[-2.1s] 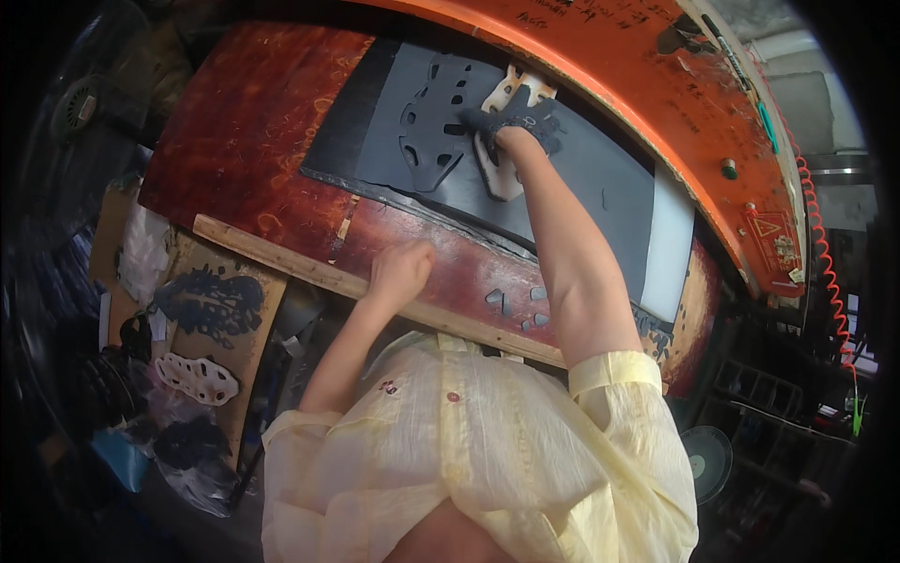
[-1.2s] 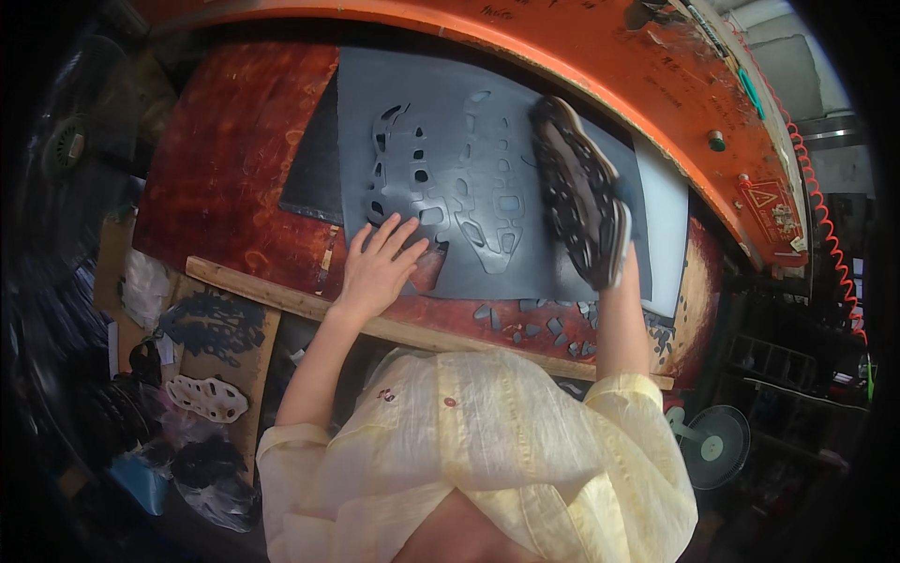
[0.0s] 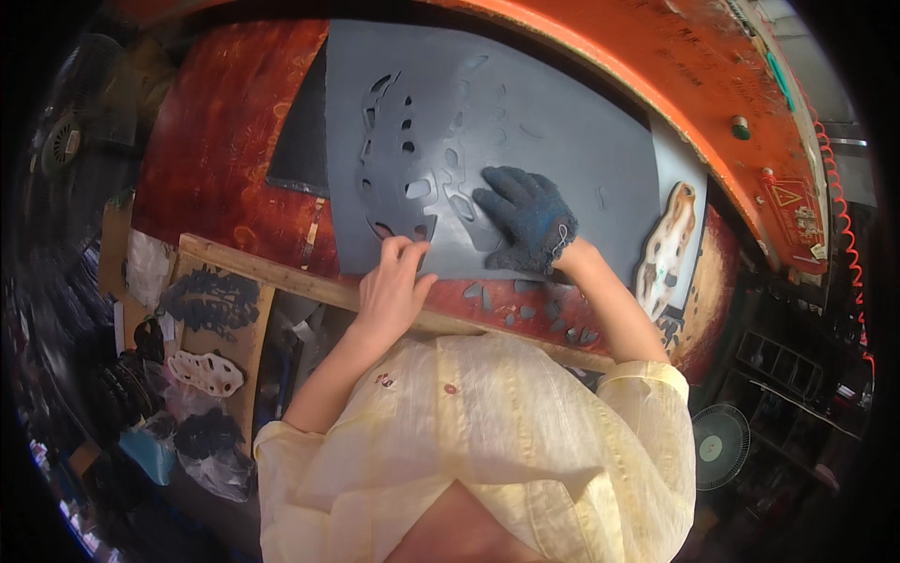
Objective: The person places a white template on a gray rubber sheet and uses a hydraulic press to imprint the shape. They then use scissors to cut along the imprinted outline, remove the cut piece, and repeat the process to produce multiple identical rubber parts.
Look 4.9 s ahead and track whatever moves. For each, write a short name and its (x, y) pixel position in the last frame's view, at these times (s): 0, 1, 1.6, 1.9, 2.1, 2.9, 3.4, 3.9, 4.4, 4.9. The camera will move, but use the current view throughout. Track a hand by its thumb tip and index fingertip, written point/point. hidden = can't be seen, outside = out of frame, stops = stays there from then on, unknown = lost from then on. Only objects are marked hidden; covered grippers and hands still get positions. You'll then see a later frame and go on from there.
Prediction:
gray rubber sheet: (485, 162) (485, 149) (491, 145) (481, 145) (489, 154) (490, 147) (479, 143) (480, 150) (475, 146) (480, 153)
left hand: (433, 274)/(422, 245) (427, 273)/(417, 265) (444, 182)/(426, 137) (438, 185)/(418, 147) (442, 184)/(418, 142) (450, 95)/(456, 94) (438, 79)/(447, 98) (439, 87)/(449, 101) (436, 102)/(469, 108) (441, 103)/(463, 112)
right hand: (497, 243)/(485, 192) (502, 139)/(511, 132) (504, 117)/(502, 105) (645, 71)/(639, 74) (622, 154)/(621, 143) (456, 54)/(474, 44) (486, 68)/(491, 61) (518, 76)/(518, 67) (587, 123)/(572, 124) (525, 76)/(498, 76)

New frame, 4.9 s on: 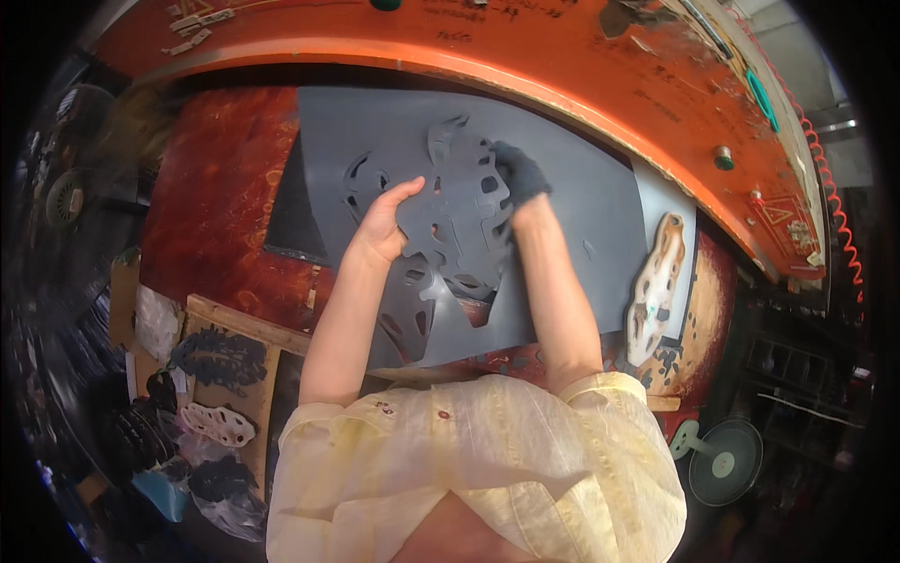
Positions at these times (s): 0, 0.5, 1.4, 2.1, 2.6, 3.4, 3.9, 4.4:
gray rubber sheet: (464, 218) (453, 212) (461, 216) (464, 212) (466, 215) (476, 218) (462, 223) (445, 211)
teal-handled scissors: (759, 96) (759, 96) (759, 96) (759, 96) (759, 96) (759, 96) (787, 102) (565, 291)
left hand: (421, 175)/(444, 182) (433, 162)/(442, 182) (408, 170)/(414, 188) (404, 173)/(411, 204) (420, 174)/(433, 208) (434, 219)/(438, 194) (433, 225)/(436, 214) (430, 235)/(441, 218)
right hand: (503, 135)/(477, 138) (437, 236)/(443, 221) (441, 239)/(438, 234) (477, 242)/(475, 229) (503, 223)/(490, 218) (777, 155)/(779, 148) (781, 93)/(777, 93) (624, 300)/(625, 295)

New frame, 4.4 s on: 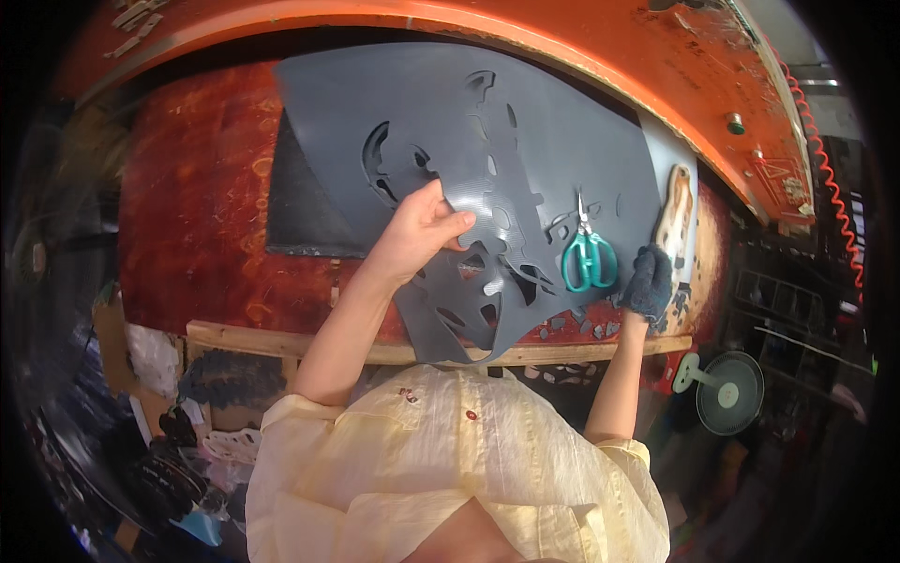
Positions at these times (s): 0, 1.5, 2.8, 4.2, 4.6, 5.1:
gray rubber sheet: (478, 183) (466, 179) (463, 176) stops
teal-handled scissors: (586, 248) (660, 290) (554, 298) (548, 307) (529, 305) (524, 298)
left hand: (475, 214)/(478, 192) (487, 228)/(488, 197) (490, 235)/(486, 205) (491, 237)/(490, 228) (472, 211)/(480, 210) (473, 217)/(483, 213)
right hand: (646, 254)/(644, 248) (650, 301)/(659, 266) (545, 323)/(536, 271) (533, 323)/(529, 280) (517, 321)/(515, 277) (506, 309)/(509, 265)

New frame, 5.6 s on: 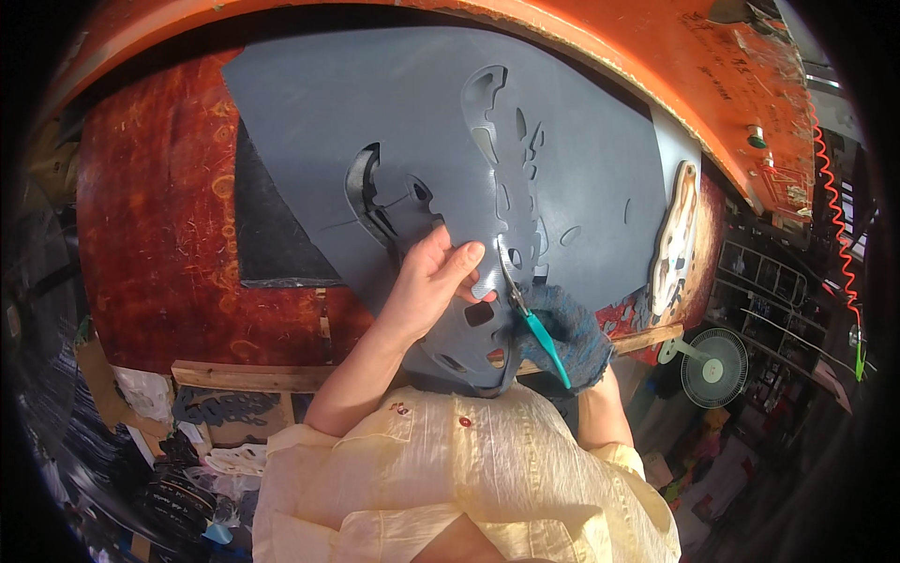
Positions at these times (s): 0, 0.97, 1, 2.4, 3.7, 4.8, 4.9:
gray rubber sheet: (464, 183) (463, 193) (462, 193) (468, 199) (470, 193) (483, 218) (478, 217)
teal-handled scissors: (533, 321) (526, 315) (527, 323) (591, 257) (634, 256) stops
left hand: (478, 243)/(489, 235) (465, 236)/(476, 232) (463, 234)/(474, 231) (459, 230)/(457, 223) (463, 189)/(460, 178) (480, 187)/(491, 197) (470, 183)/(482, 193)
right hand: (518, 345)/(515, 293) (509, 346)/(508, 298) (514, 357)/(510, 307) (550, 219)/(546, 199) (521, 148)/(526, 129) (513, 247)/(501, 225) (488, 247)/(484, 224)

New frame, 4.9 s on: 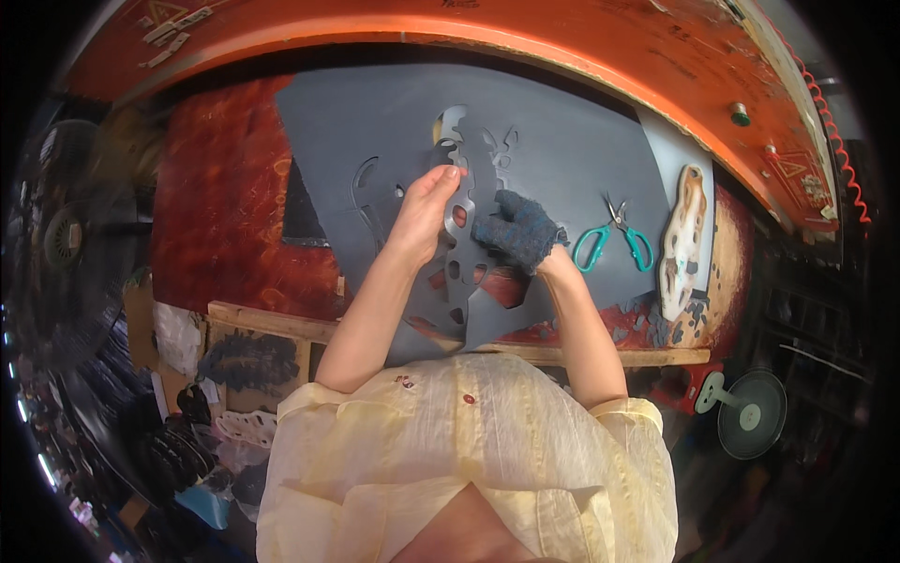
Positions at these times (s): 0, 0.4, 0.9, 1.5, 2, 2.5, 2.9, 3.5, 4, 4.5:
left hand: (455, 164)/(469, 176) (451, 166)/(443, 179) (457, 147)/(462, 170) (449, 137)/(448, 159) (455, 143)/(469, 171) (500, 265)/(496, 255) (488, 262)/(473, 273) (487, 251)/(497, 244) (488, 263)/(480, 276) (504, 277)/(506, 295)
right hand: (477, 223)/(480, 211) (493, 187)/(478, 185) (492, 208)/(489, 211) (460, 185)/(457, 185) (493, 206)/(484, 191) (502, 255)/(496, 242) (499, 240)/(496, 220) (492, 234)/(493, 203) (476, 242)/(489, 214) (513, 278)/(510, 246)

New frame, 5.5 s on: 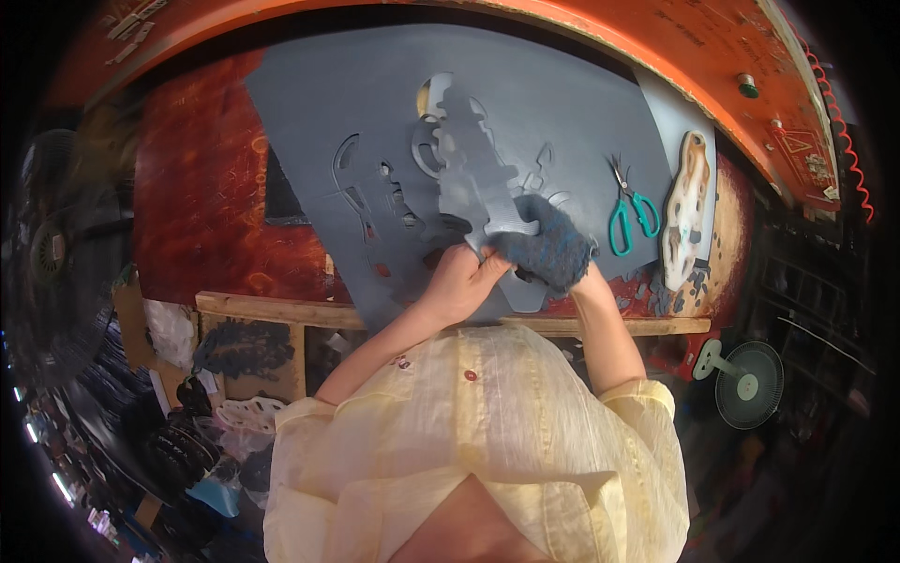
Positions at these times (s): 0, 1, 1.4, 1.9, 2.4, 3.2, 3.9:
gray rubber sheet: (453, 166) (480, 161) (484, 162) (456, 169) (464, 170) (463, 165) (455, 167)
teal-handled scissors: (629, 205) (629, 205) (629, 205) (629, 225) (587, 259) (511, 267) (533, 281)
left hand: (510, 256)/(511, 259) (474, 234)/(474, 262) (493, 240)/(491, 255) (472, 246)/(475, 234) (521, 245)/(519, 237) (512, 252)/(514, 233) (499, 213)/(495, 215)
right hand: (496, 242)/(505, 222) (481, 256)/(485, 244) (563, 233)/(570, 224) (624, 235)/(628, 238) (589, 279)/(610, 242) (546, 286)/(529, 279) (506, 303)/(503, 288)

